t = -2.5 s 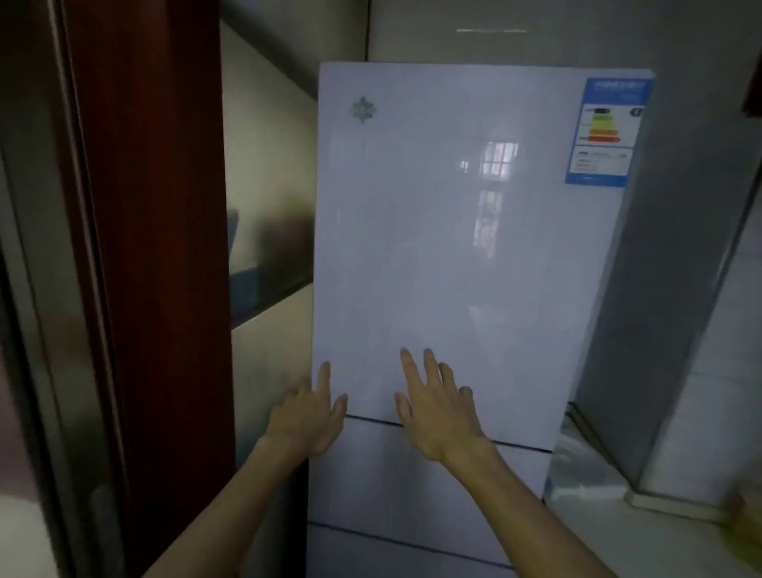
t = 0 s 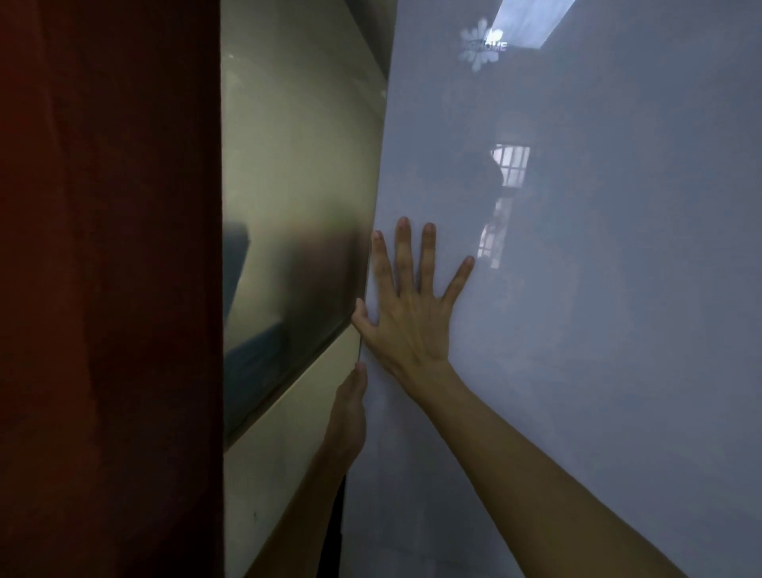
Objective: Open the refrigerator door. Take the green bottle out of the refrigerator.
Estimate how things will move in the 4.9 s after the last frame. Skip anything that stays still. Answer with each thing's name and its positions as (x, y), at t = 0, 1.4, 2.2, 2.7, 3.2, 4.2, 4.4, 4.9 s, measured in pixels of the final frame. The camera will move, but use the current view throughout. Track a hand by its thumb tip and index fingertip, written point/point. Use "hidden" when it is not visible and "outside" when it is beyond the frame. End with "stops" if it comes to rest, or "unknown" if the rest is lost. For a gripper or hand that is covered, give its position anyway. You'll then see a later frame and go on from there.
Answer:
white upper refrigerator door: (583, 286) (681, 350) outside outside outside outside stops
left hand: (364, 364)/(361, 367) outside unknown
right hand: (360, 295)/(387, 234) (437, 541)/(567, 324) unknown

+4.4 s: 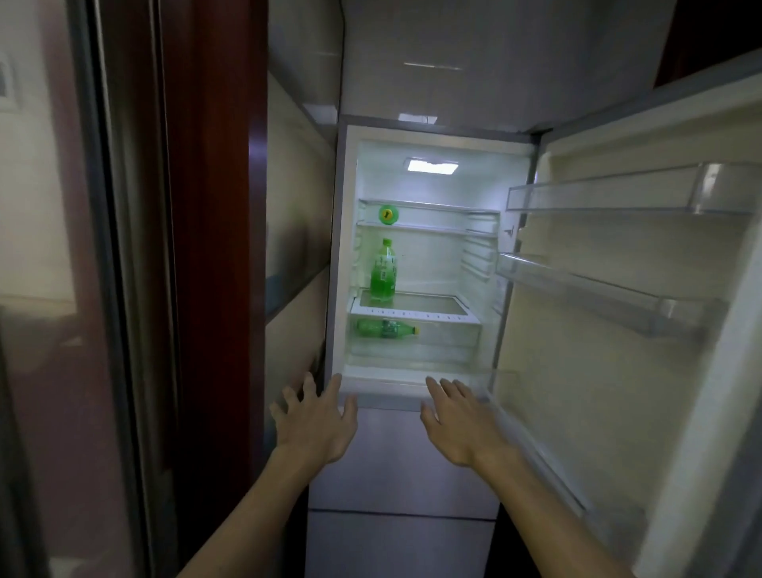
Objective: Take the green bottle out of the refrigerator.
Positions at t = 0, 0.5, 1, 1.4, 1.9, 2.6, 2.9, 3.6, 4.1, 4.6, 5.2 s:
large green tea bottle: (383, 272) (383, 272) (383, 272) (383, 272) (383, 272) (383, 272) (382, 272) (391, 266) (401, 271) (405, 276) (394, 290)
green bottle cap: (387, 242) (387, 242) (387, 242) (387, 242) (387, 242) (387, 242) (386, 241) (395, 233) (406, 235) (413, 235) (403, 240)
left hand: (351, 394)/(336, 370) (375, 368)/(361, 347) (386, 331)/(375, 322) (386, 313)/(377, 310) (386, 297)/(381, 300) (379, 289)/(378, 295) (374, 290)/(372, 294) (370, 271)/(383, 280) (378, 276)/(390, 289) (378, 281)/(394, 294) (365, 297)/(377, 313)
right hand: (424, 401)/(430, 373) (419, 369)/(425, 348) (417, 334)/(421, 321) (410, 313)/(414, 302) (401, 285)/(408, 272) (378, 270)/(400, 248) (375, 270)/(391, 250) (379, 256)/(399, 243) (389, 262)/(410, 248) (393, 264)/(419, 249) (380, 275)/(409, 254)

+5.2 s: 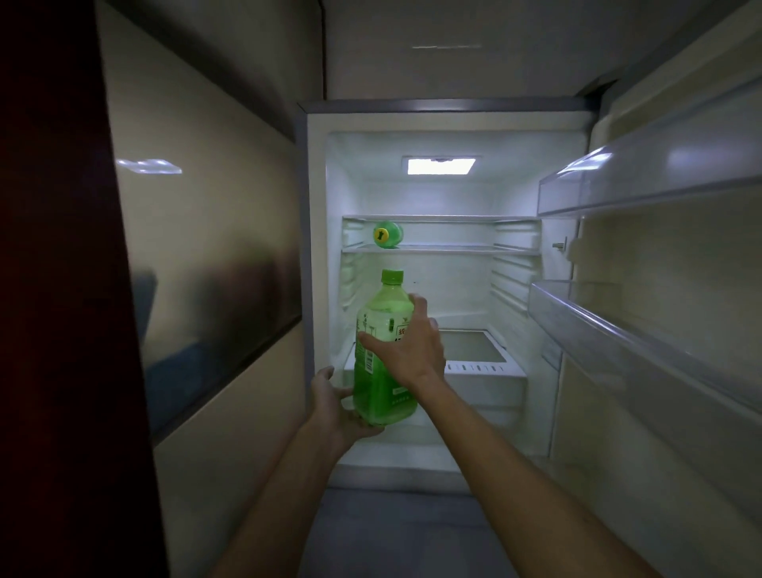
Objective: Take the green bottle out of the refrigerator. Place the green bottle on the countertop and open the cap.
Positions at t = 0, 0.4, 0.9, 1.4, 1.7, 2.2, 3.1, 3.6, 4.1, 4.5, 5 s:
large green tea bottle: (386, 353) (371, 399) outside hidden hidden hidden hidden hidden hidden hidden hidden
green bottle cap: (392, 277) (379, 297) (403, 396) hidden hidden hidden hidden hidden hidden hidden hidden
left hand: (340, 368)/(365, 388) (315, 421)/(351, 444) outside unknown
right hand: (359, 333)/(406, 296) (336, 372)/(402, 317) outside/(449, 427) unknown

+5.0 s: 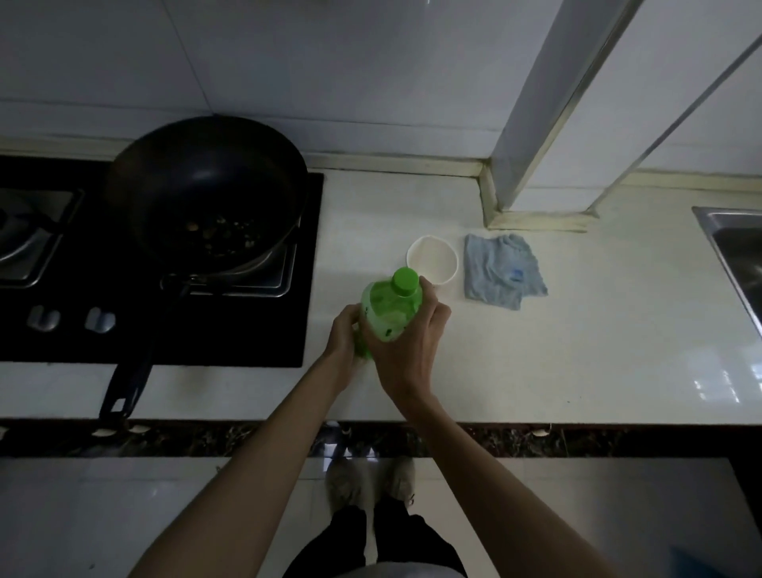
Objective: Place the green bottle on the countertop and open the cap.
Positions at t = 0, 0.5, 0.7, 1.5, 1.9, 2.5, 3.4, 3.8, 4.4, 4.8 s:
green bottle cap: (405, 281) (399, 281) (393, 282) (391, 282) (389, 280) (384, 280) (387, 279) (389, 279) hidden hidden
left hand: (363, 311)/(378, 324) (359, 296)/(376, 309) (356, 297)/(375, 307) (396, 344)/(373, 275) (395, 336)/(375, 275) (393, 335)/(376, 277) (391, 334)/(377, 277) (392, 335)/(377, 277) (394, 333)/(378, 276) (388, 335)/(377, 275)
right hand: (359, 322)/(421, 277) (355, 318)/(412, 274) (350, 319)/(405, 272) (376, 307)/(398, 267) (366, 278)/(391, 269) (371, 283)/(384, 279) (378, 290)/(381, 271) (370, 297)/(379, 259) (352, 305)/(348, 256) (380, 293)/(368, 266)

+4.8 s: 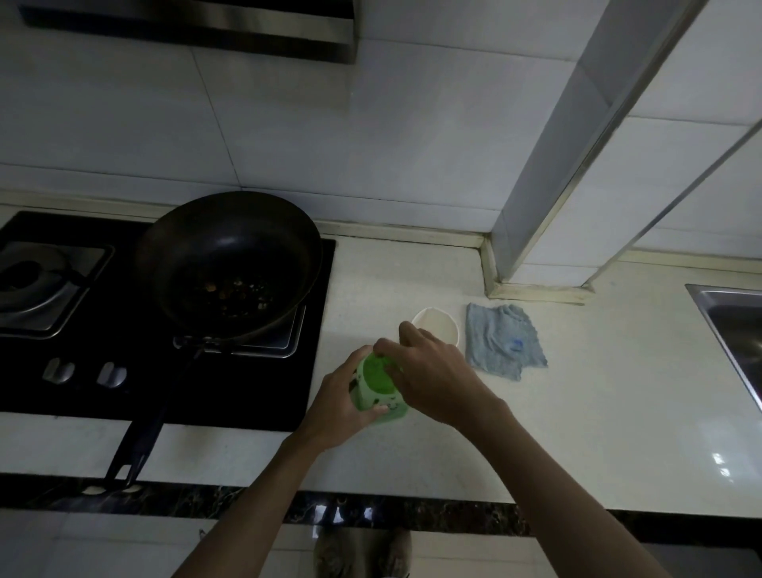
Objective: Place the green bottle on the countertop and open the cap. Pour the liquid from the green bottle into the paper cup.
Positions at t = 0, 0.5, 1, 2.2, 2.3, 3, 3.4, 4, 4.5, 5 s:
large green tea bottle: (380, 386) (378, 386) (386, 382) (384, 384) (385, 384) (384, 359) (372, 349) (371, 339) (365, 340) (343, 348)
green bottle cap: hidden hidden (480, 397) (471, 412) stops
left hand: (389, 407)/(381, 348) (391, 405)/(379, 346) (398, 414)/(372, 340) (394, 424)/(376, 369) (397, 426)/(376, 371) (377, 406)/(366, 359) (362, 392)/(349, 340) (363, 379)/(348, 328) (356, 382)/(342, 331) (340, 388)/(322, 340)
right hand: (383, 369)/(373, 341) (377, 359)/(371, 332) (466, 398)/(478, 395) (455, 428)/(467, 394) (446, 423)/(458, 387) (391, 403)/(432, 349) (371, 377)/(396, 342) (369, 365)/(385, 340) (364, 366)/(381, 341) (343, 376)/(360, 345)

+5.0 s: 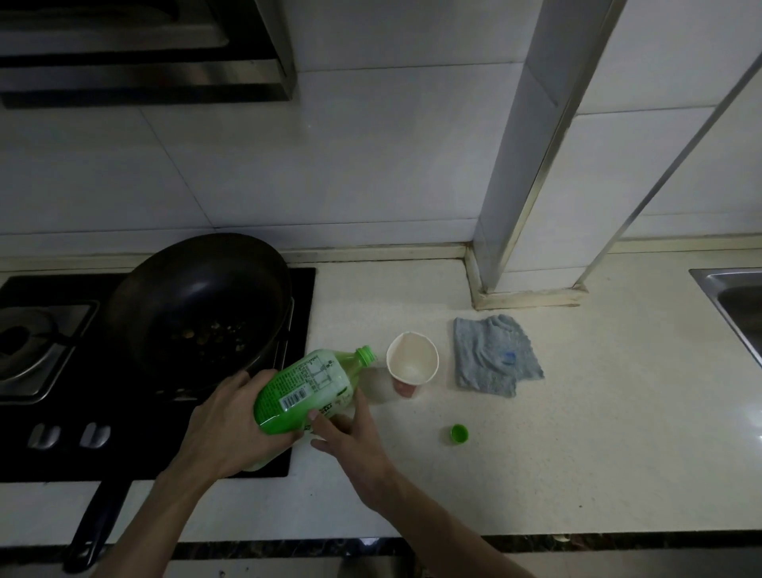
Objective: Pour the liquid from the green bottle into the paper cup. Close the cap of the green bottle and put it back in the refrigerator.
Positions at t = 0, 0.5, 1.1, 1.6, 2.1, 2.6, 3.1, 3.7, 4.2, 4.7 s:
large green tea bottle: (310, 391) (309, 405) (338, 415) stops
green bottle cap: (458, 434) (458, 434) (458, 434) (458, 434) (458, 434) (458, 434) (457, 433) (343, 395) (325, 390) (326, 393)
left hand: (304, 436)/(288, 385) (328, 449)/(299, 395) (359, 451)/(328, 404) (358, 451)/(336, 405) (362, 452)/(333, 403) (362, 454)/(333, 404) (358, 453)/(330, 404) stops
right hand: (311, 421)/(329, 384) (303, 433)/(340, 369) (328, 447)/(360, 380) (333, 451)/(363, 384) (361, 452)/(371, 386) (442, 425)/(463, 405) (446, 430)/(458, 421) (339, 404)/(358, 392) (324, 401)/(323, 378) (331, 400)/(315, 382)

